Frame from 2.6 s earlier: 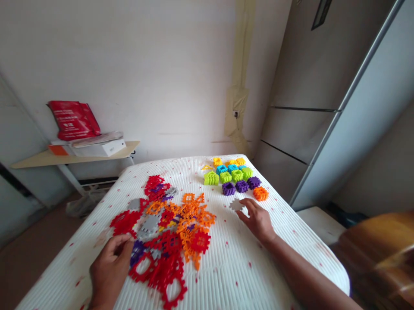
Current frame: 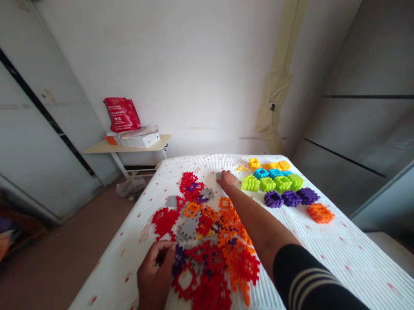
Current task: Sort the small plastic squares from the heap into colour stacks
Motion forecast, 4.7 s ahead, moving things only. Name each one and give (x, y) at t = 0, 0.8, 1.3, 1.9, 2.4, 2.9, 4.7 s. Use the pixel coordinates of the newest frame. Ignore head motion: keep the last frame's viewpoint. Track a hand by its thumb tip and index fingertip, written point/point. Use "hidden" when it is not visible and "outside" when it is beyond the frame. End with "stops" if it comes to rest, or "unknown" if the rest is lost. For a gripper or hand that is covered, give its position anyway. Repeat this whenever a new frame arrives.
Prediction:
grey plastic square: (188, 227) (186, 230) (204, 183) (220, 171) (219, 173) stops
red plastic square frame: hidden hidden hidden hidden hidden (192, 186) (317, 238)
left hand: (174, 246)/(172, 248) (174, 246)/(171, 248) (173, 246)/(171, 249) (174, 245)/(171, 249) (173, 244)/(171, 248) (159, 236)/(158, 237) unknown
right hand: (218, 180)/(223, 175) (187, 240)/(193, 222) (209, 191)/(205, 178) (225, 174)/(218, 169) (223, 174)/(218, 171) (196, 189)/(197, 185) (314, 243)/(317, 239)

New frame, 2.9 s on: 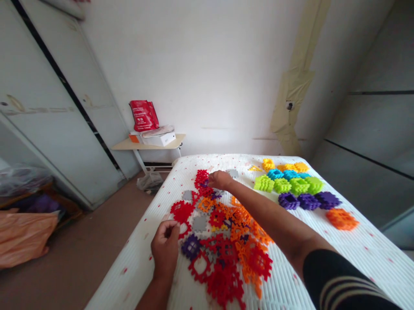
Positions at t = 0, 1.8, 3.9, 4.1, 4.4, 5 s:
red plastic square frame: (207, 182) (331, 241) (363, 250) (361, 250) (361, 250) (365, 252)
right hand: (210, 185)/(211, 182) (332, 249)/(337, 245) (363, 258)/(371, 257) (364, 257)/(369, 256) (361, 257)/(365, 254) (333, 253)/(325, 249)

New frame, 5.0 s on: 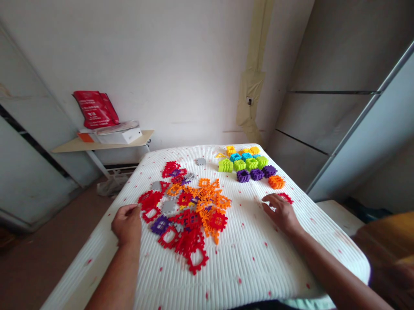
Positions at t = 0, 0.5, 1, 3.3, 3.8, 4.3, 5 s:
orange plastic square frame: (204, 183) (204, 183) (204, 183) (254, 196) (278, 178) stops
right hand: (265, 203)/(262, 203) (214, 201)/(210, 202) (214, 202)/(212, 204) (256, 199)/(258, 194) (279, 180)/(280, 175) (277, 181)/(278, 178) (251, 186)/(249, 183)

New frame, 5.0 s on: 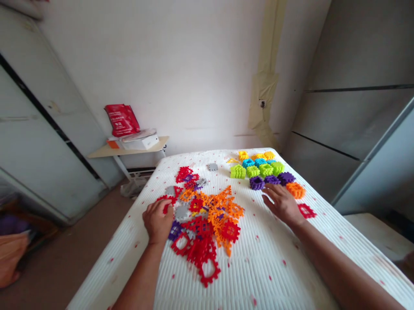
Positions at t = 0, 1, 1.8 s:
left hand: (170, 205)/(171, 202) (196, 200)/(193, 193) (217, 204)/(213, 198)
right hand: (266, 195)/(263, 192) (253, 206)/(255, 212) (253, 206)/(255, 211)

